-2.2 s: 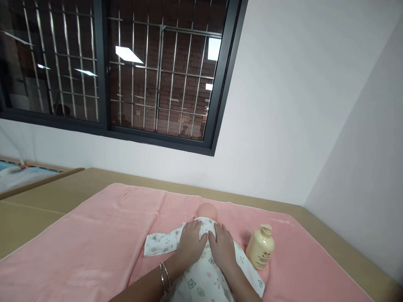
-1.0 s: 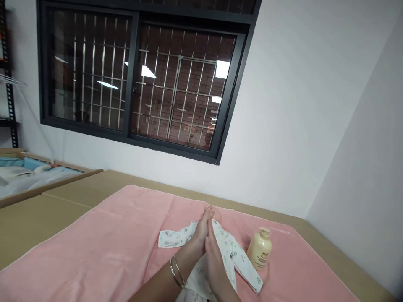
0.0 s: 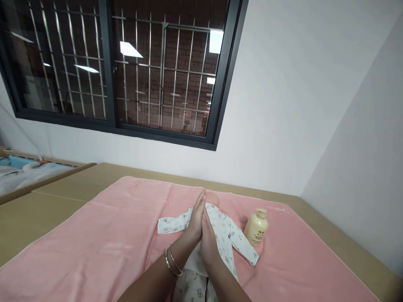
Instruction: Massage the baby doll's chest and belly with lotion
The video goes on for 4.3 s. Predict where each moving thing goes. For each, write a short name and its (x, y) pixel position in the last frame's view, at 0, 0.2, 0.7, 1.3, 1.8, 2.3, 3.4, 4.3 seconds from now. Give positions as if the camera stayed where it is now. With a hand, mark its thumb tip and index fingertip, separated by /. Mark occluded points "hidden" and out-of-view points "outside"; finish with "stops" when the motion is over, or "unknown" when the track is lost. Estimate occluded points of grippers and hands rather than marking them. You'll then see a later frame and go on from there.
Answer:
left hand: (202, 197)/(204, 190) (192, 189)/(196, 183) (191, 191)/(200, 187) (229, 221)/(239, 216) (222, 212)/(226, 206) (223, 212)/(230, 208) (242, 206)/(251, 212) unknown
right hand: (202, 216)/(201, 201) (193, 223)/(193, 205) (198, 226)/(194, 209) (238, 203)/(237, 193) (230, 201)/(230, 192) (229, 201)/(228, 193) (258, 220)/(261, 208) (200, 232)/(201, 212)

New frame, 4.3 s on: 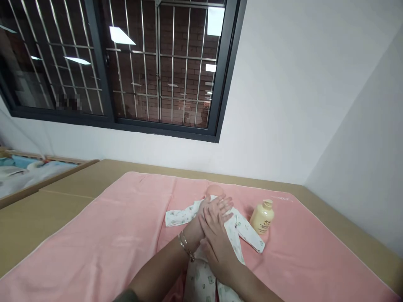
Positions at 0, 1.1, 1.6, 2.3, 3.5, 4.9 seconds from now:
right hand: (208, 225)/(207, 206) (214, 213)/(212, 202) (216, 217)/(215, 204) (217, 204)/(219, 204) (219, 208)/(218, 210) (219, 207)/(220, 208)

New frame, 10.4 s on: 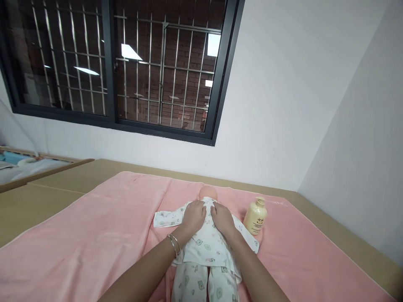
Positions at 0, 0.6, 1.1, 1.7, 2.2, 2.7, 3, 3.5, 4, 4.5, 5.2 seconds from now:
left hand: (204, 207)/(204, 206) (205, 206)/(205, 206) (204, 206)/(205, 205) (202, 207)/(204, 207) (202, 206)/(205, 206) (202, 206)/(200, 203) (202, 206)/(200, 202) (199, 204)/(201, 204) (200, 204)/(202, 203) (199, 205)/(201, 203) (244, 188)/(252, 195)
right hand: (213, 206)/(212, 207) (213, 208)/(212, 210) (213, 209)/(211, 209) (212, 208)/(211, 210) (212, 209)/(211, 207) (213, 208)/(212, 203) (214, 208)/(213, 201) (207, 207)/(208, 201) (208, 208)/(209, 197) (208, 208)/(209, 199) (261, 204)/(255, 192)

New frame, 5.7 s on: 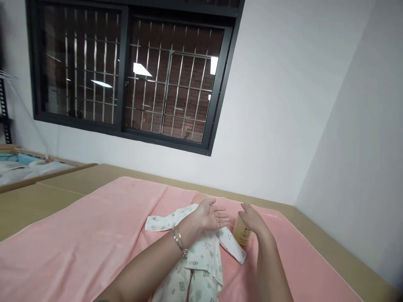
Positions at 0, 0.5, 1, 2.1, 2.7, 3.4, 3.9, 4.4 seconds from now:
left hand: (217, 200)/(226, 208) (181, 187)/(203, 196) unknown
right hand: (243, 210)/(242, 201) (197, 215)/(202, 188) (175, 240)/(180, 202) (174, 237)/(184, 203) (195, 225)/(185, 216) (201, 215)/(198, 208) (203, 216)/(201, 209) (207, 216)/(206, 210)

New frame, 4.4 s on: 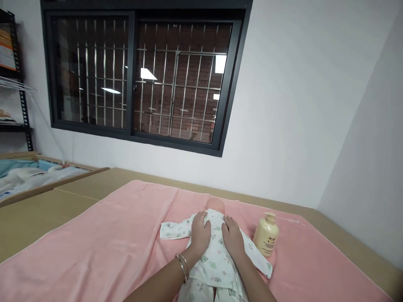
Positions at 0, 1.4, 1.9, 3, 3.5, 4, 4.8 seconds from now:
left hand: (208, 220)/(209, 213) (212, 219)/(213, 220) (212, 219)/(212, 219) (211, 220)/(208, 213) (213, 221)/(212, 215) (211, 221)/(208, 214) (211, 221)/(214, 217)

